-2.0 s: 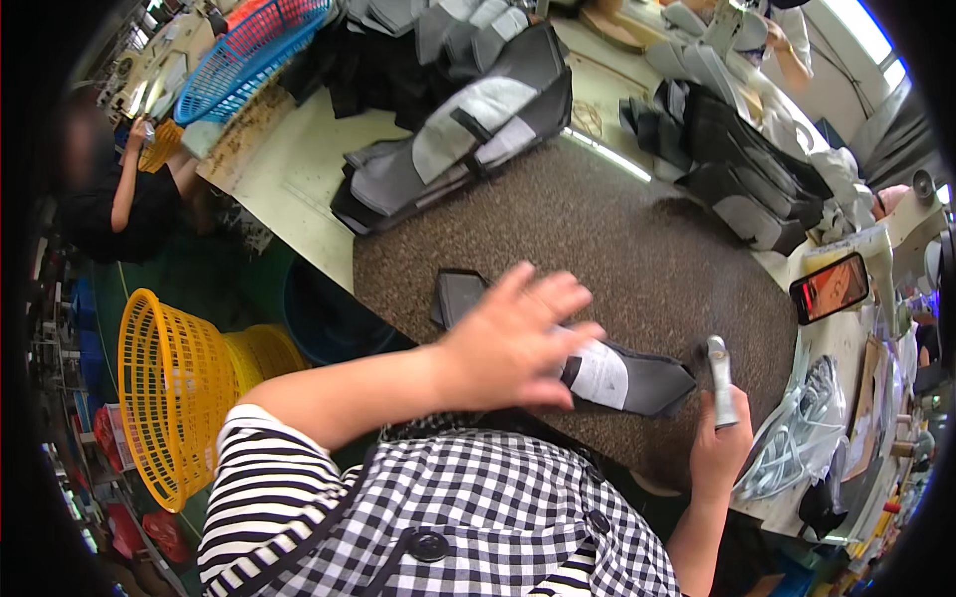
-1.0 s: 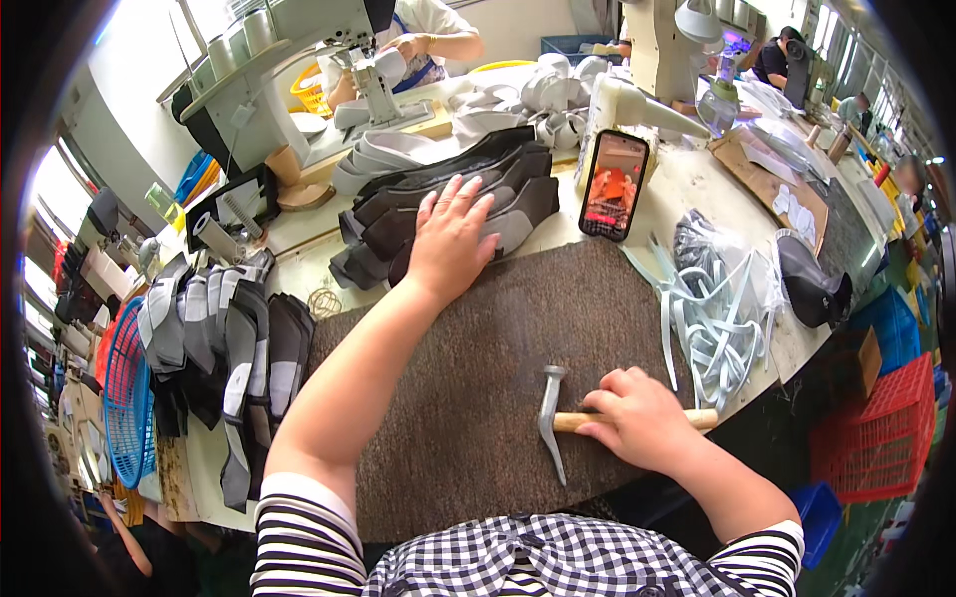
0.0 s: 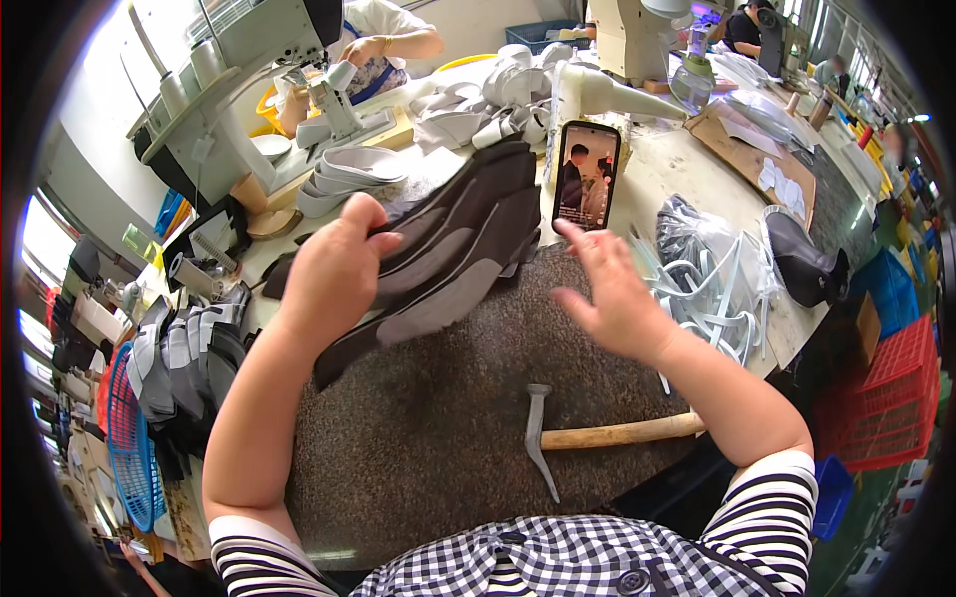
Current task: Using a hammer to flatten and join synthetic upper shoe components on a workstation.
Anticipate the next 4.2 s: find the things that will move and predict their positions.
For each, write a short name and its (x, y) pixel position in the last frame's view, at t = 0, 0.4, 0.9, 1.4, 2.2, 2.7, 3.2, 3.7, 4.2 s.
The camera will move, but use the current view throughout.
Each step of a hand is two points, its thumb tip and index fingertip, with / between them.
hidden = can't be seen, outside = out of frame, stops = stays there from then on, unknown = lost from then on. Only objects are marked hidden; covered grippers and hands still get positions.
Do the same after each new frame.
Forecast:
wooden-handled metal hammer: (600, 437) (600, 437) (600, 437) (600, 437) (594, 435) (616, 425) (589, 456) (582, 447) (577, 453)
small stack of gray shoe upper pieces: (426, 269) (420, 359) (431, 373) (414, 344) stops
gray shoe upper piece: hidden (440, 396) (444, 424) (433, 482) (415, 522) (449, 508) (451, 520) (452, 521) (451, 513)
left hand: (385, 235)/(371, 222) (395, 342)/(388, 325) (442, 321)/(436, 323) (457, 390)/(439, 356) (456, 486)/(455, 476) (506, 460)/(501, 455) (501, 464)/(497, 465) (501, 483)/(498, 477) (503, 483)/(500, 477)
right hand: (562, 293)/(566, 222) (522, 354)/(523, 307) (505, 363)/(504, 335) (487, 479)/(485, 456) (556, 441)/(551, 410) (598, 447)/(588, 425) (575, 474)/(571, 463) (564, 466)/(562, 457) (563, 469)/(562, 463)

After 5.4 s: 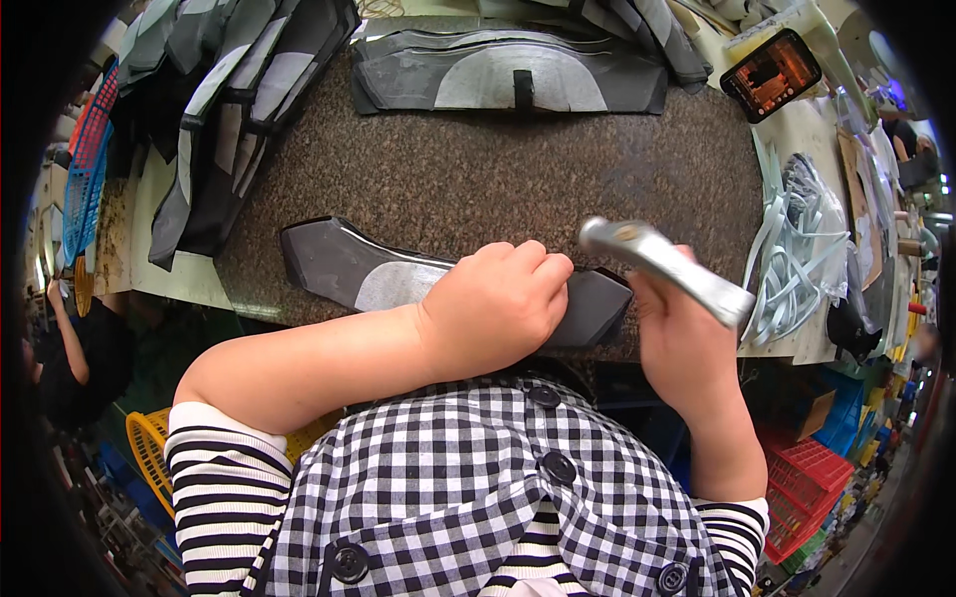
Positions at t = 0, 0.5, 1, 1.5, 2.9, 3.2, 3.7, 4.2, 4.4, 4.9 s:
wooden-handled metal hammer: (665, 275) (628, 297) (618, 293) (618, 293) (662, 291) (654, 292) (645, 287) (620, 279) (616, 274) (589, 261)
gray shoe upper piece: (433, 291) (458, 314) (456, 320) (452, 316) (558, 310) (548, 304) (554, 307) (529, 306) (538, 307) (520, 307)
left hand: (539, 305)/(560, 276) (515, 276)/(522, 262) (486, 286)/(502, 272) (489, 308)/(497, 289) (545, 283)/(552, 273) (536, 273)/(550, 260) (524, 289)/(535, 278) (487, 269)/(498, 258) (489, 294)/(504, 286) (450, 283)/(472, 266)
right hand: (639, 279)/(636, 264) (609, 305)/(613, 298) (597, 309)/(596, 292) (595, 297)/(584, 274) (644, 300)/(650, 290) (632, 305)/(635, 297) (620, 295)/(623, 279) (603, 292)/(604, 282) (595, 290)/(597, 283) (575, 285)/(575, 273)

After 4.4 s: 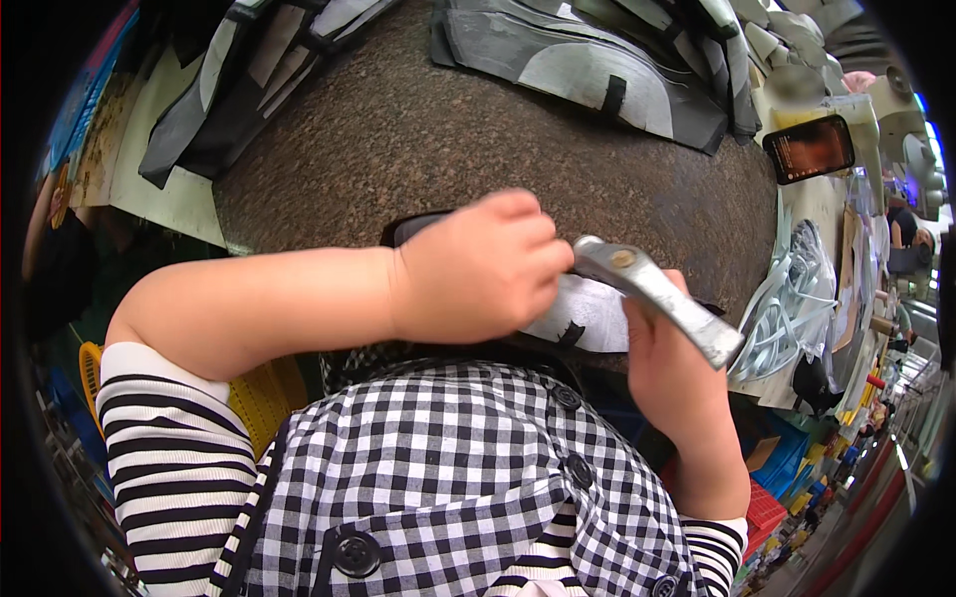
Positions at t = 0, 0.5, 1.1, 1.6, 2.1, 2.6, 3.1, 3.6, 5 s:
wooden-handled metal hammer: (651, 294) (630, 276) (715, 294) (683, 312) (674, 303) (648, 317) (653, 303) (636, 291) (637, 279)
gray shoe upper piece: (568, 309) (549, 306) (654, 297) (659, 306) (650, 309) (652, 313) (648, 309) (636, 304) (621, 304)
left hand: (520, 286)/(538, 281) (485, 266)/(512, 254) (596, 275)/(599, 270) (590, 274)/(599, 268) (560, 293)/(593, 279) (542, 273)/(570, 252) (528, 277)/(556, 263) (530, 265)/(537, 251) (506, 285)/(508, 270)
right hand: (628, 304)/(633, 298) (611, 295)/(614, 285) (694, 319)/(703, 277) (668, 344)/(682, 327) (659, 343)/(678, 317) (640, 347)/(656, 323) (637, 337)/(657, 314) (634, 327)/(641, 304) (632, 321)/(635, 308)

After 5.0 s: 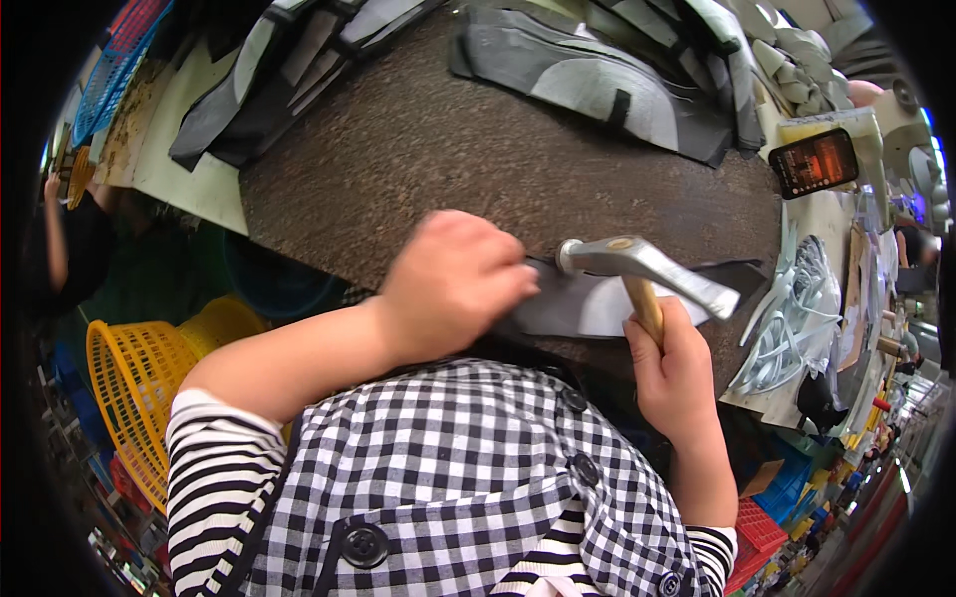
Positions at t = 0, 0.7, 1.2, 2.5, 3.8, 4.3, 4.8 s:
wooden-handled metal hammer: (639, 287) (707, 295) (718, 303) (729, 307) (714, 270) (741, 302) (678, 315)
small stack of gray shoe upper pieces: (605, 91) (605, 91) (605, 91) (579, 193) (589, 147) (614, 138) (614, 138)
gray shoe upper piece: (620, 304) (524, 246) (560, 259) outside stops
gray shoe upper piece: hidden hidden hidden (590, 221) (214, 9) (516, 211) (544, 309)
left hand: (513, 287)/(515, 273) (379, 227)/(380, 222) (546, 287)/(565, 222) (628, 204)/(662, 187) unknown
right hand: (634, 327)/(636, 316) (743, 265)/(728, 272) (761, 275)/(736, 274) (743, 284)/(731, 276) (701, 235)/(715, 234) (717, 292)/(720, 284) (626, 339)/(658, 314)

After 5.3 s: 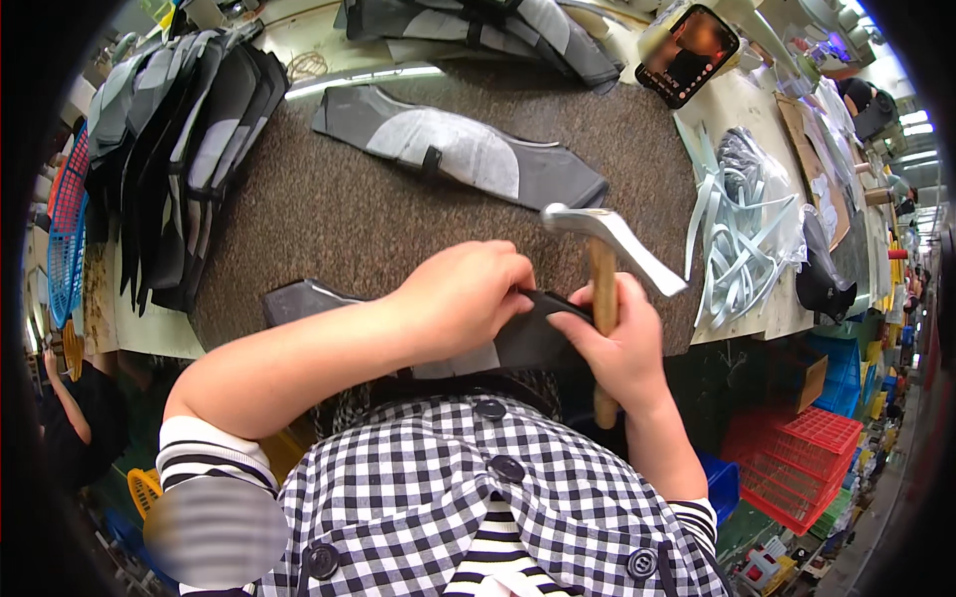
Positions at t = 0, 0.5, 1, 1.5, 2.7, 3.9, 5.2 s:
wooden-handled metal hammer: (602, 284) (611, 312) (610, 311) (602, 306) (596, 300) (562, 319) (625, 316)
gray shoe upper piece: (441, 340) (430, 344) (428, 343) (423, 330) (419, 330) (418, 349) (509, 334)
left hand: (520, 307)/(516, 288) (515, 295)/(513, 278) (514, 287)/(518, 279) (504, 305)/(519, 289) (475, 319)/(497, 295) (430, 316)/(448, 296) (512, 297)/(515, 285)
right hand: (561, 321)/(583, 299) (610, 343)/(617, 327) (607, 340)/(616, 325) (608, 333)/(618, 304) (597, 330)/(597, 312) (564, 347)/(558, 332) (608, 339)/(614, 322)

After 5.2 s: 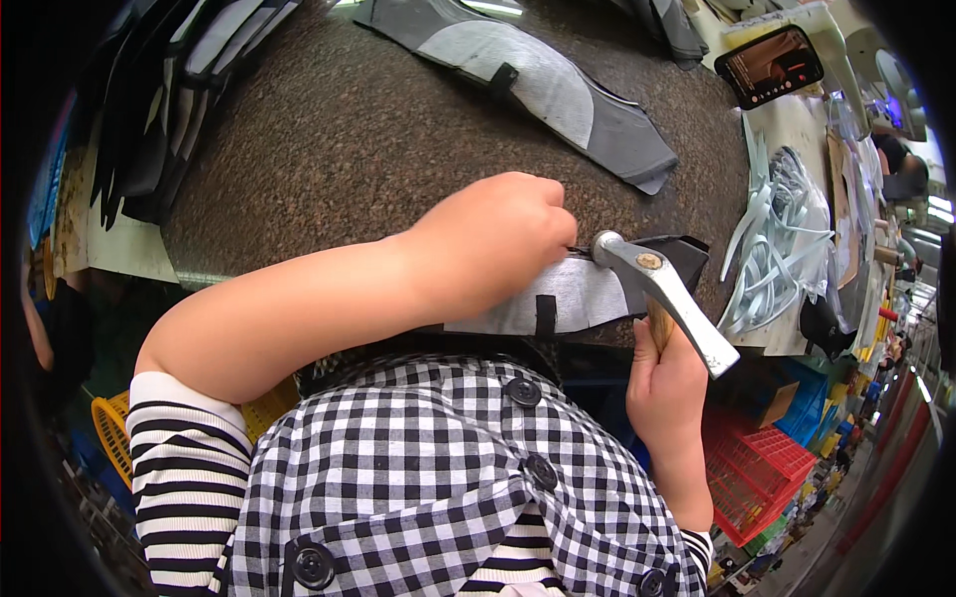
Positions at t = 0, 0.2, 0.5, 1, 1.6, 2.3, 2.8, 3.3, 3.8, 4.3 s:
wooden-handled metal hammer: (662, 303) (669, 294) (680, 291) (634, 300) (635, 273) (615, 275) (571, 281) (634, 254) (567, 275) (572, 274)
gray shoe upper piece: (541, 296) (550, 294) (552, 291) (550, 297) (539, 294) (521, 301) (488, 302) (506, 308) (496, 315) (499, 316)
left hand: (553, 255)/(557, 242) (537, 274)/(557, 253) (532, 283)/(556, 258) (517, 271)/(532, 249) (488, 287)/(510, 268) (456, 291)/(477, 273) (412, 272)/(432, 265) (405, 284)/(424, 258) (406, 269)/(426, 250) (407, 263)/(417, 250)
right hand: (640, 323)/(649, 305) (649, 317)/(658, 294) (647, 316)/(656, 292) (624, 315)/(632, 300) (620, 308)/(626, 286) (595, 314)/(603, 288) (559, 315)/(562, 293) (587, 302)/(589, 277) (559, 308)/(561, 291) (561, 313)/(559, 293)

